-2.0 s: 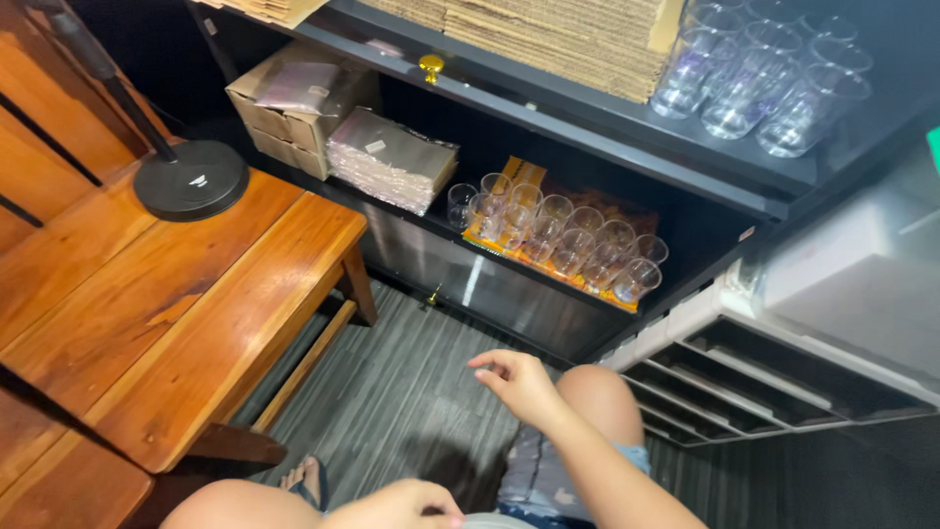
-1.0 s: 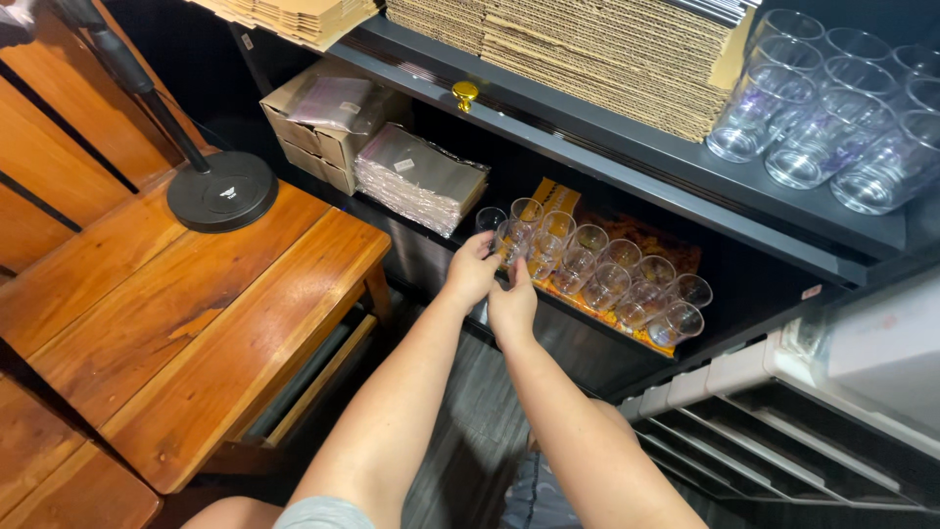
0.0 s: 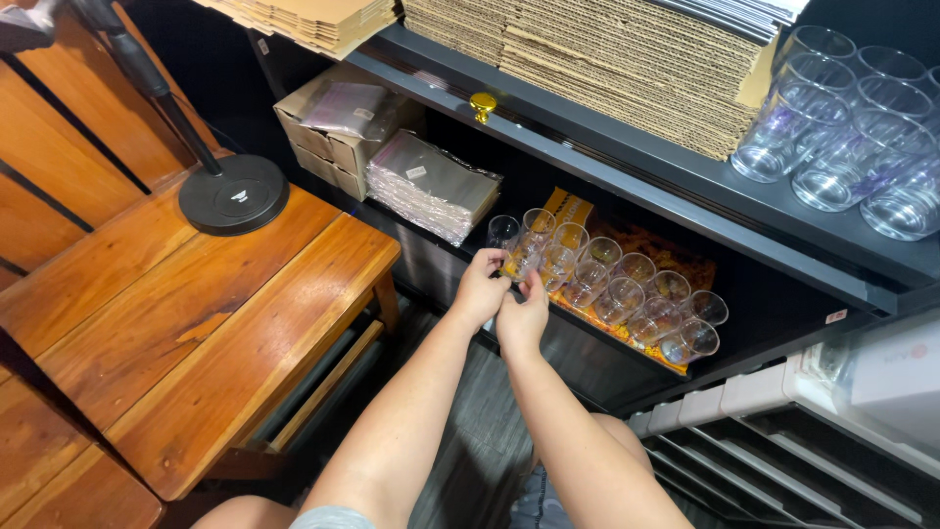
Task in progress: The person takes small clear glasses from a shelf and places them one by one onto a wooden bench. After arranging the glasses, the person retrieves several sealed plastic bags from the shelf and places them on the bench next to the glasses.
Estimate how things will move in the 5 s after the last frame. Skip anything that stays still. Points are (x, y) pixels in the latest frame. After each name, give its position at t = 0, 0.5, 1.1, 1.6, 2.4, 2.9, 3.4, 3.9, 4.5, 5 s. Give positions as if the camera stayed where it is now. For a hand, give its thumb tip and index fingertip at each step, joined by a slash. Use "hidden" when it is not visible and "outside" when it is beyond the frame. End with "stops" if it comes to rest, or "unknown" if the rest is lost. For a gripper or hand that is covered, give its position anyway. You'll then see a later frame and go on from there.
small clear glass: (523, 257) (501, 266) (351, 259) (278, 222) (281, 209) (283, 206) stops
left hand: (510, 281)/(506, 252) (496, 288)/(489, 253) (349, 294)/(331, 255) (284, 253)/(258, 220) (290, 234)/(267, 211) (287, 233)/(264, 207) (292, 240)/(269, 212) (291, 241)/(254, 218) (367, 257)/(349, 240) (498, 271)/(496, 250)
right hand: (506, 293)/(532, 271) (490, 291)/(513, 275) (359, 289)/(376, 257) (292, 243)/(299, 215) (302, 229)/(304, 201) (303, 230)/(305, 199) (299, 237)/(304, 203) (300, 239)/(315, 198) (383, 259)/(401, 229) (502, 301)/(540, 276)

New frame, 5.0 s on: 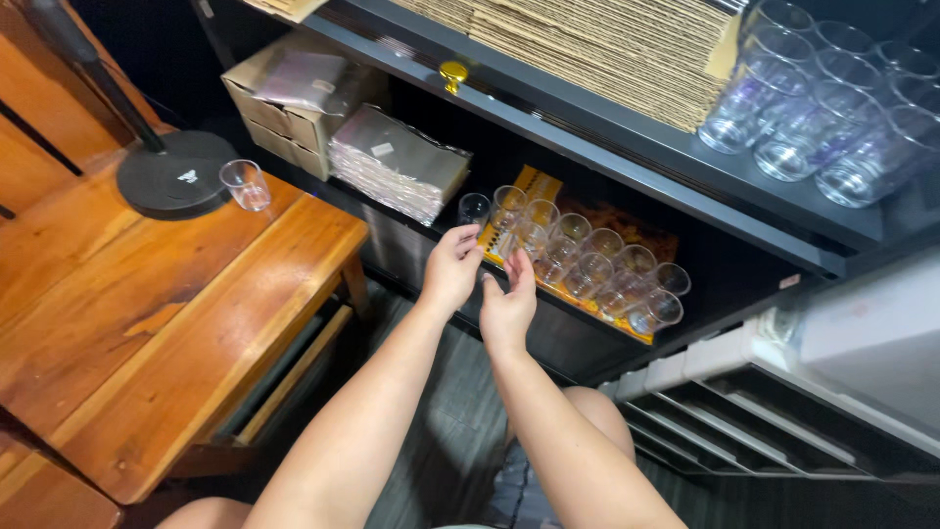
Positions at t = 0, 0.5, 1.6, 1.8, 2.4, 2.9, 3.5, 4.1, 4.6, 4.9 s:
small clear glass: (526, 245) (527, 248) (530, 246) (530, 247) (443, 237) (313, 222) (280, 196) stops
left hand: (480, 248)/(478, 226) (513, 261)/(515, 221) (518, 270)/(519, 227) (520, 271)/(519, 228) (437, 269)/(426, 224) (313, 251)/(285, 216) (283, 223)/(254, 191) (285, 224)/(258, 192) (285, 231)/(256, 198) (282, 233)/(259, 198)
right hand: (485, 278)/(522, 251) (510, 286)/(545, 259) (509, 277)/(548, 257) (508, 277)/(546, 257) (428, 273)/(458, 245) (318, 255)/(336, 215) (293, 227)/(298, 187) stops

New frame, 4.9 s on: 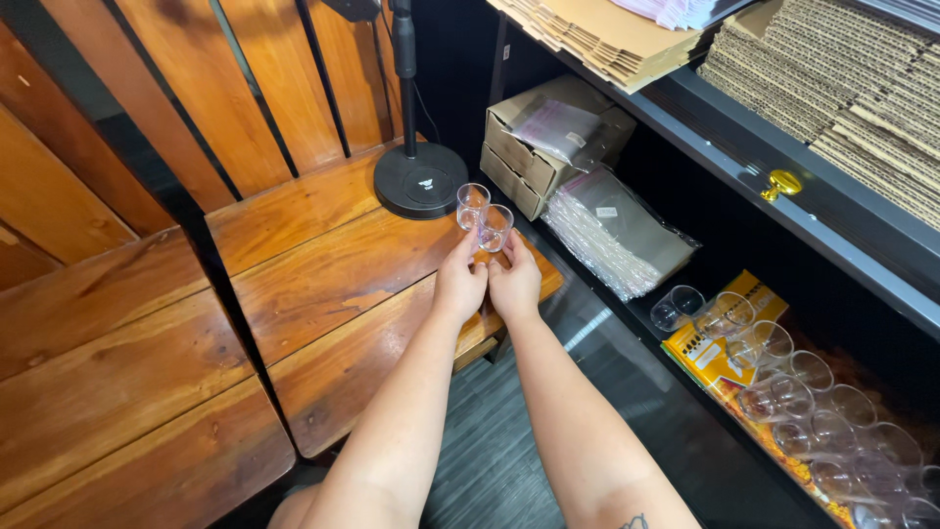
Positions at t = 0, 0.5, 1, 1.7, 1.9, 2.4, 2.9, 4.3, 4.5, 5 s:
small clear glass: (774, 400) (774, 400) (774, 400) (774, 400) (774, 400) (780, 410) (780, 413) (570, 294) (539, 271) (518, 260)
left hand: (482, 265)/(474, 226) (482, 272)/(474, 231) (514, 292)/(515, 268) (722, 386)/(731, 370) (754, 399)/(758, 366) (761, 429)/(773, 380) (761, 435)/(769, 384) (556, 323)/(552, 275) (528, 300)/(521, 253) (507, 290)/(499, 247)
right hand: (492, 262)/(513, 229) (495, 270)/(522, 236) (533, 304)/(557, 270) (708, 422)/(758, 415) (726, 430)/(785, 428) (741, 443)/(795, 435) (740, 437)/(789, 432) (557, 324)/(587, 293) (535, 302)/(557, 270) (518, 286)/(536, 256)

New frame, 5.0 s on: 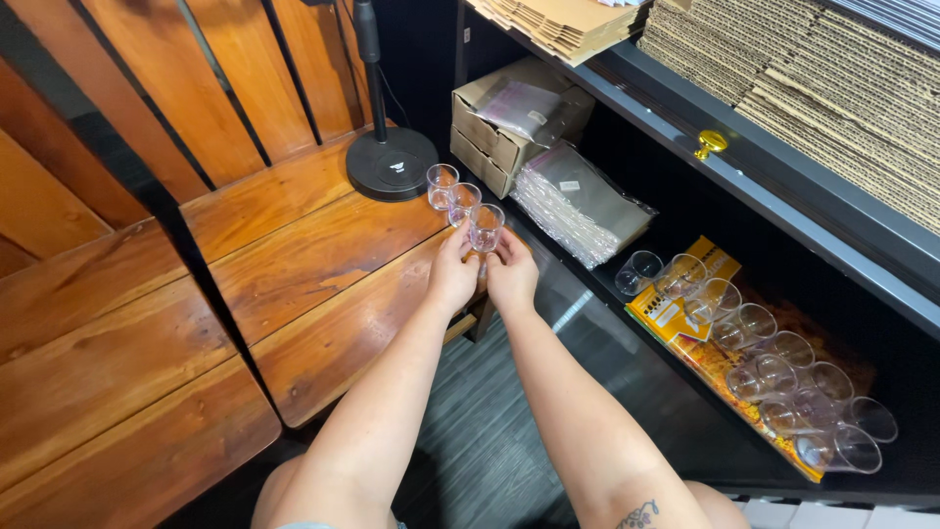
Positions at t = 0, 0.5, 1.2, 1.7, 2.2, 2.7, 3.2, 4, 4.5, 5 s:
small clear glass: (761, 379) (761, 379) (761, 379) (761, 379) (761, 379) (761, 379) (758, 386) (752, 381) (615, 299) (513, 255)
left hand: (477, 257)/(468, 217) (480, 258)/(467, 218) (481, 261)/(466, 218) (480, 265)/(464, 221) (597, 319)/(606, 300) (720, 372)/(729, 345) (748, 394)/(758, 357) (740, 395)/(750, 355) (611, 322)/(607, 275) (517, 278)/(498, 236)
right hand: (487, 253)/(502, 224) (485, 251)/(499, 221) (486, 254)/(506, 225) (490, 257)/(515, 226) (609, 328)/(626, 309) (704, 397)/(762, 399) (720, 402)/(775, 407) (716, 404)/(774, 401) (598, 338)/(639, 310) (508, 293)/(536, 252)

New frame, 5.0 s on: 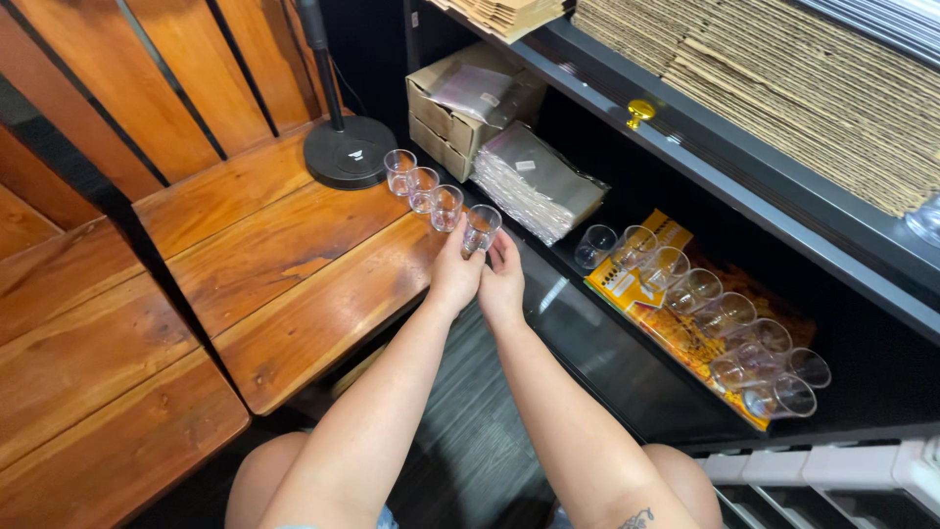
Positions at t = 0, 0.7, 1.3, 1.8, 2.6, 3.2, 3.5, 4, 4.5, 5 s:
left hand: (484, 250)/(464, 212) (468, 247)/(447, 212) (466, 254)/(445, 219) (469, 254)/(449, 218) (481, 269)/(473, 250) (572, 270)/(567, 250) (592, 251)/(580, 238) (606, 249)/(588, 236) (605, 250)/(587, 235) (600, 263)/(571, 234)
right hand: (476, 266)/(500, 225) (464, 262)/(485, 221) (468, 268)/(486, 221) (468, 267)/(486, 220) (486, 275)/(510, 236) (580, 289)/(613, 264) (588, 279)/(623, 259) (585, 276)/(618, 257) (587, 273)/(613, 256) (585, 264)/(604, 254)

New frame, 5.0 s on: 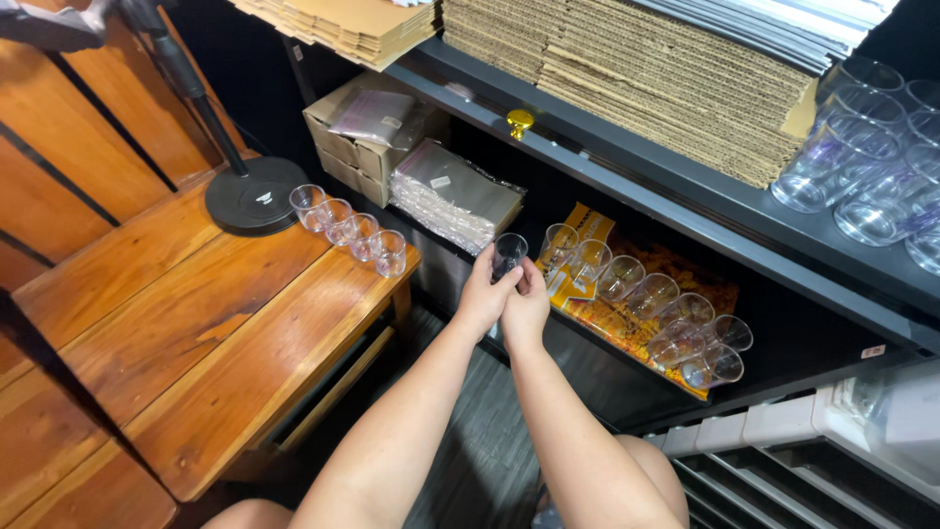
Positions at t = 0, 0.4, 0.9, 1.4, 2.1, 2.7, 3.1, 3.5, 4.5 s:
small clear glass: (508, 256) (471, 268) (332, 266) (267, 246) (266, 224) (271, 223) stops
left hand: (521, 267)/(492, 242) (489, 287)/(454, 256) (356, 286)/(317, 257) (279, 261)/(245, 242) (282, 228)/(253, 213) (285, 235)/(253, 220) (287, 242)/(249, 229) (323, 264)/(291, 250) (519, 284)/(511, 269)
right hand: (510, 270)/(527, 256) (468, 291)/(492, 264) (335, 293)/(356, 253) (275, 270)/(288, 235) (265, 242)/(287, 211) (273, 246)/(288, 212) (275, 249)/(294, 217) (296, 277)/(308, 252) (512, 302)/(522, 282)

